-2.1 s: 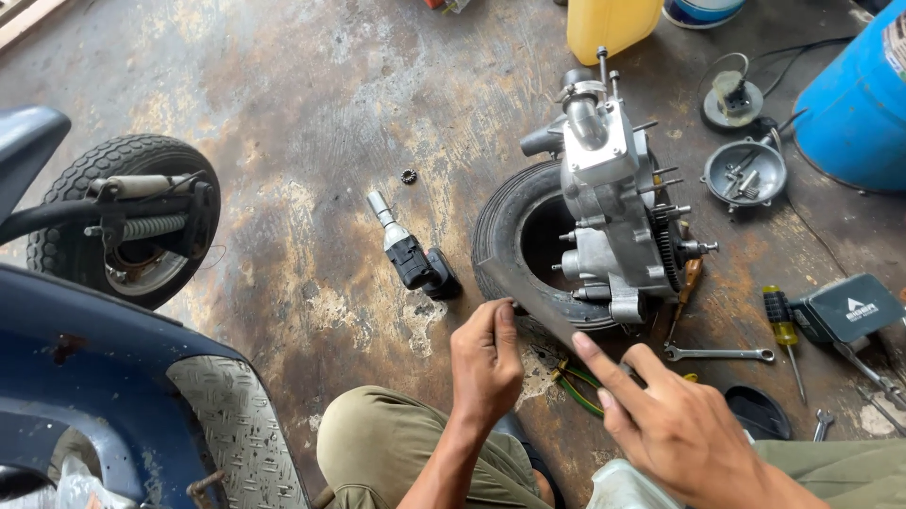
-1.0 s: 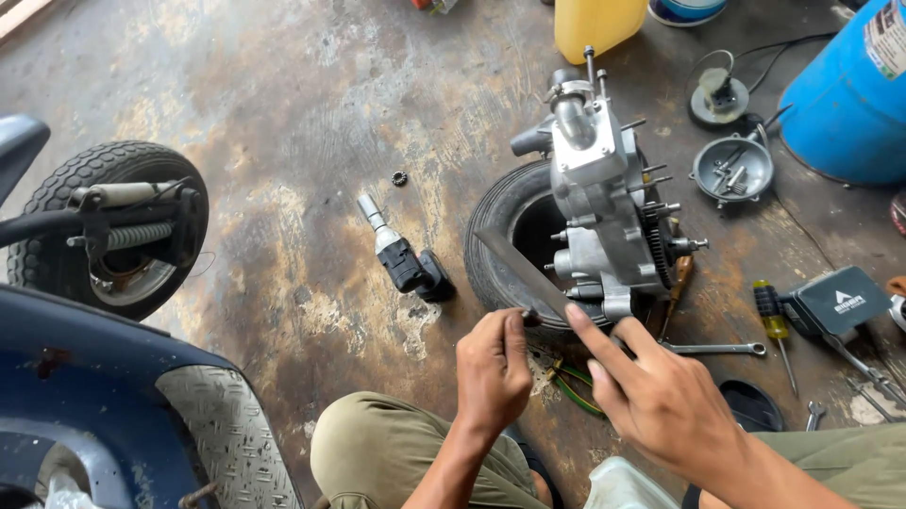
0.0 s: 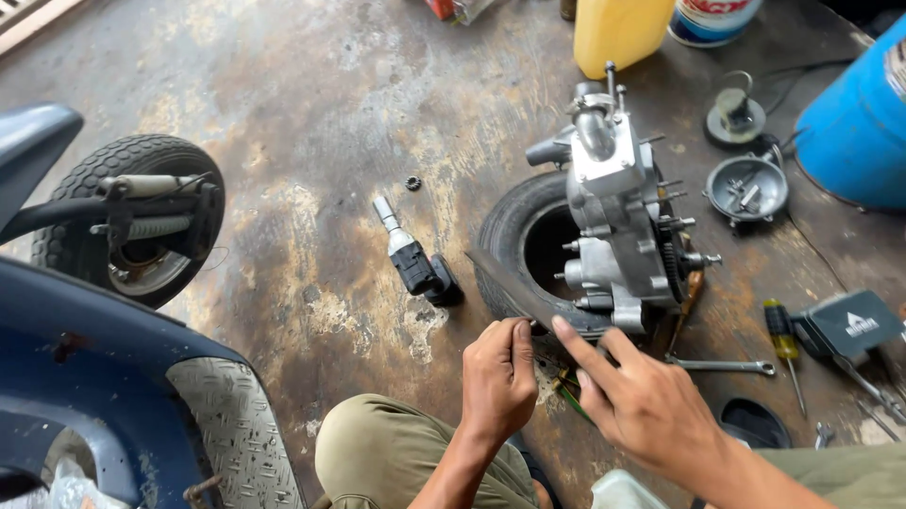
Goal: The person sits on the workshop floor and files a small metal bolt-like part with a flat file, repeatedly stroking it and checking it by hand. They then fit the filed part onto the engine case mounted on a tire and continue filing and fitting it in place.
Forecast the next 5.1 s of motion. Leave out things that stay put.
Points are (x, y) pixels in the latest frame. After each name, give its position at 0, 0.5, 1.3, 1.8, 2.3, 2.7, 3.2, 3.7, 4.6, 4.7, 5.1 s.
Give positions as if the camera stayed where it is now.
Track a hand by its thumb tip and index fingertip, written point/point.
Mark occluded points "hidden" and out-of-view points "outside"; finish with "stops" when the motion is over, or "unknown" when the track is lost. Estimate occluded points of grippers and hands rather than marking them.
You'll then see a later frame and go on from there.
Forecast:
flat metal file with green-yellow handle: (538, 310) (554, 310) (558, 313) (559, 322) (570, 317) (545, 316) (542, 306) (584, 280) (575, 286) stops
small dark metal bolt-like part: (532, 324) (527, 320) (526, 312) (532, 316) (538, 322) (529, 321) (538, 323) (547, 332) (553, 355) stops
left hand: (527, 329)/(534, 329) (518, 322)/(527, 322) (514, 318)/(522, 313) (525, 320)/(530, 316) (525, 325)/(537, 322) (522, 324)/(532, 321) (532, 329)/(540, 324) (534, 332)/(558, 341) (549, 354)/(549, 378) (547, 357)/(556, 375) (540, 353)/(564, 366)
right hand: (587, 380)/(562, 319) (604, 385)/(579, 322) (604, 393)/(583, 329) (600, 398)/(581, 335) (620, 399)/(600, 331) (594, 391)/(569, 326) (590, 383)/(566, 321) (618, 366)/(607, 295) (564, 353)/(552, 349) (564, 349)/(552, 350) (572, 349)/(548, 345)

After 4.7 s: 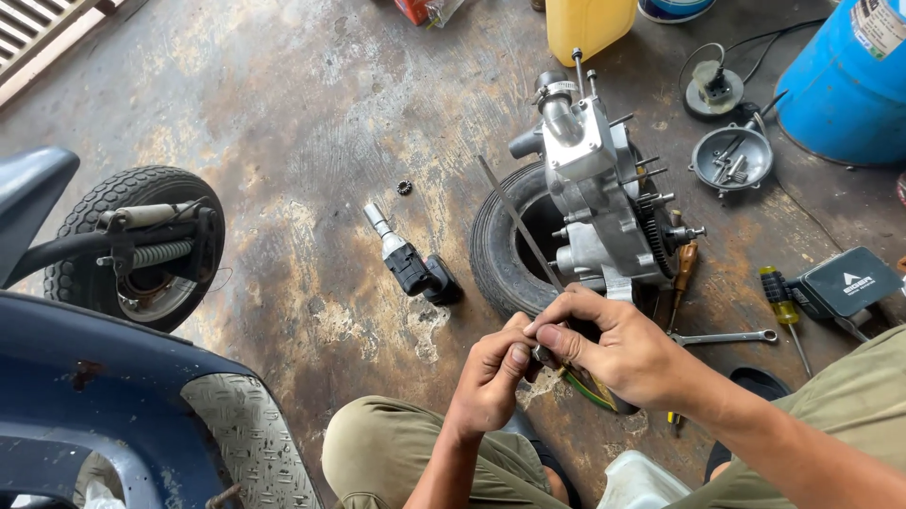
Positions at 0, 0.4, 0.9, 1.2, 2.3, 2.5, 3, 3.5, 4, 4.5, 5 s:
flat metal file with green-yellow handle: (552, 277) (551, 276) (548, 270) (552, 256) (546, 265) (537, 263) (518, 285) (523, 315) (516, 318) (512, 313) (494, 302)
small dark metal bolt-like part: (539, 352) (539, 349) (533, 335) (536, 328) (536, 327) (527, 323) (508, 314) (490, 307) (484, 312) (487, 312) (492, 316)
left hand: (529, 348)/(542, 366) (523, 345)/(548, 356) (518, 338)/(532, 359) (524, 336)/(542, 336) (522, 334)/(544, 338) (509, 327)/(531, 325) (494, 316)/(513, 322) (488, 312)/(498, 313) (481, 315)/(488, 314) (486, 317)/(493, 316) (496, 323)/(502, 320)
right hand: (545, 340)/(534, 341) (551, 339)/(528, 337) (550, 354)/(529, 332) (549, 350)/(533, 323) (549, 347)/(534, 324) (567, 328)/(531, 291) (562, 346)/(546, 289) (574, 368)/(549, 323) (565, 370)/(539, 326) (564, 365)/(538, 321) (545, 350)/(518, 309)

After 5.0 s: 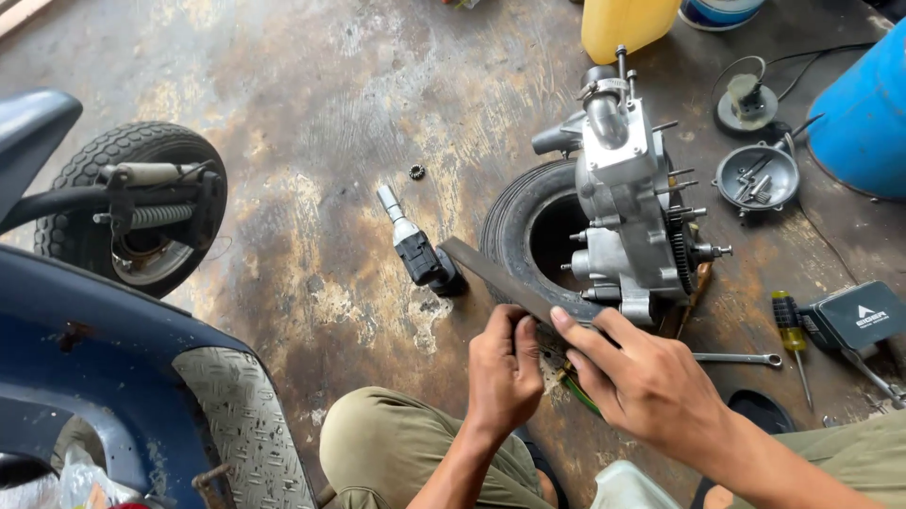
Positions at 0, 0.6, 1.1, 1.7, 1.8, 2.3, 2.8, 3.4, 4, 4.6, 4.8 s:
right hand: (579, 357)/(558, 312) (595, 369)/(572, 321) (588, 364)/(569, 316) (587, 368)/(569, 322) (590, 369)/(567, 322) (582, 364)/(562, 319) (583, 368)/(563, 318) (590, 365)/(566, 315) (584, 364)/(560, 317) (587, 372)/(565, 322) (586, 361)/(564, 313)

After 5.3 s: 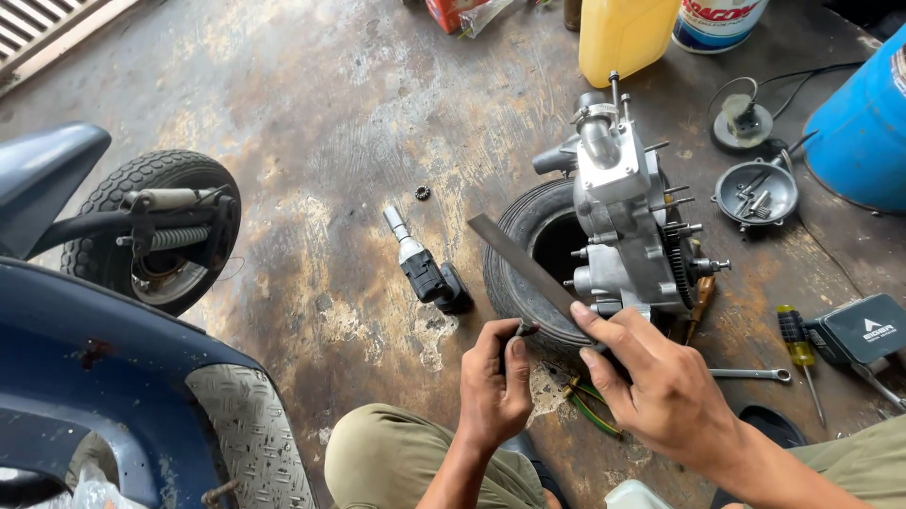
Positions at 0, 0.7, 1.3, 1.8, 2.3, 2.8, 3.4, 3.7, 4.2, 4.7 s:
flat metal file with green-yellow handle: (558, 294) (534, 322) (532, 308) (531, 312) (580, 285) (560, 299) (560, 303) stops
right hand: (592, 360)/(578, 309) (579, 380)/(558, 333) (575, 363)/(554, 320) (577, 367)/(555, 324) (610, 358)/(605, 293) (593, 365)/(584, 309) (597, 369)/(583, 315) stops

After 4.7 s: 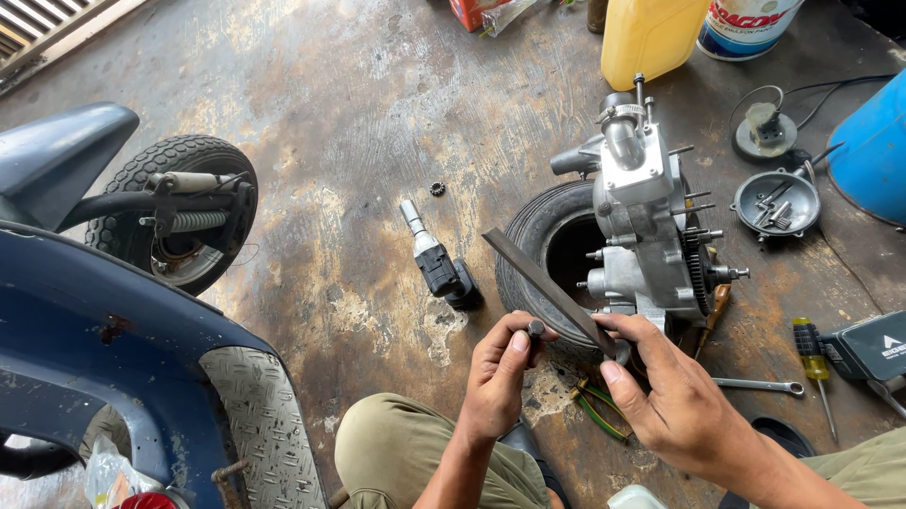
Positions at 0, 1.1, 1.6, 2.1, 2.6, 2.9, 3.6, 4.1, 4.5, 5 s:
flat metal file with green-yellow handle: (573, 308) (566, 306) (546, 319) (579, 288) (570, 308) (567, 311) (565, 312) (541, 330) (539, 322) (575, 293)
small dark metal bolt-like part: (537, 328) (536, 319) (514, 315) (544, 333) (537, 335) (536, 329) (531, 331) (510, 330) (534, 338) (530, 342)
left hand: (523, 337)/(545, 334) (526, 327)/(544, 323) (515, 325)/(522, 315) (536, 344)/(556, 338) (528, 341)/(552, 342) (527, 337)/(551, 338) (529, 343)/(539, 334) (518, 339)/(520, 330) (534, 349)/(536, 336) (531, 345)/(542, 338)
right hand: (614, 372)/(600, 319) (604, 364)/(585, 311) (588, 372)/(565, 319) (615, 355)/(595, 297) (611, 375)/(599, 312) (609, 377)/(596, 316) (605, 374)/(591, 319) (590, 389)/(563, 342) (585, 380)/(563, 335) (606, 363)/(592, 310)

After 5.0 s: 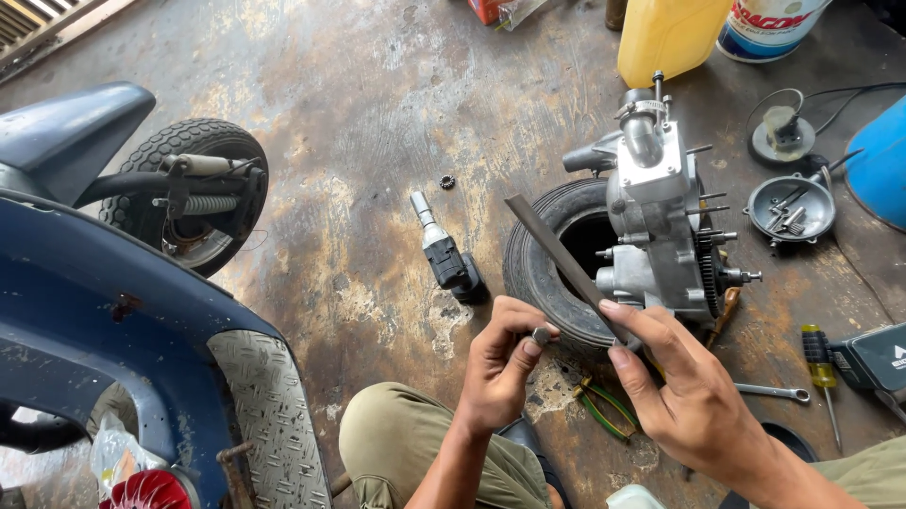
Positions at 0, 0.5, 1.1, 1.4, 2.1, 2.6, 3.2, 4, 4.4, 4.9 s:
flat metal file with green-yellow handle: (587, 290) (595, 288) (558, 310) (576, 383) (612, 409) stops
small dark metal bolt-like part: (541, 336) (569, 336) (475, 291) (490, 311) (558, 322) (647, 350) (612, 342) (642, 362) (629, 351) (622, 359)
thin steel rod: hidden hidden hidden hidden hidden hidden (684, 345) (717, 354) (703, 345) (700, 341)
left hand: (542, 339)/(553, 333) (563, 345)/(570, 334) (484, 299)/(473, 264) (502, 310)/(509, 298) (555, 327)/(566, 313) (655, 362)/(662, 351) (609, 369)/(631, 308) (636, 374)/(621, 317) (641, 365)/(633, 338) (655, 377)/(649, 352)
right hand: (617, 360)/(605, 306) (589, 371)/(573, 321) (583, 367)/(558, 326) (606, 404)/(575, 391) (581, 382)/(597, 387) (690, 374)/(654, 341) (732, 358)/(716, 325) (771, 378)/(754, 339) (756, 365)/(741, 331) (756, 365)/(743, 329)

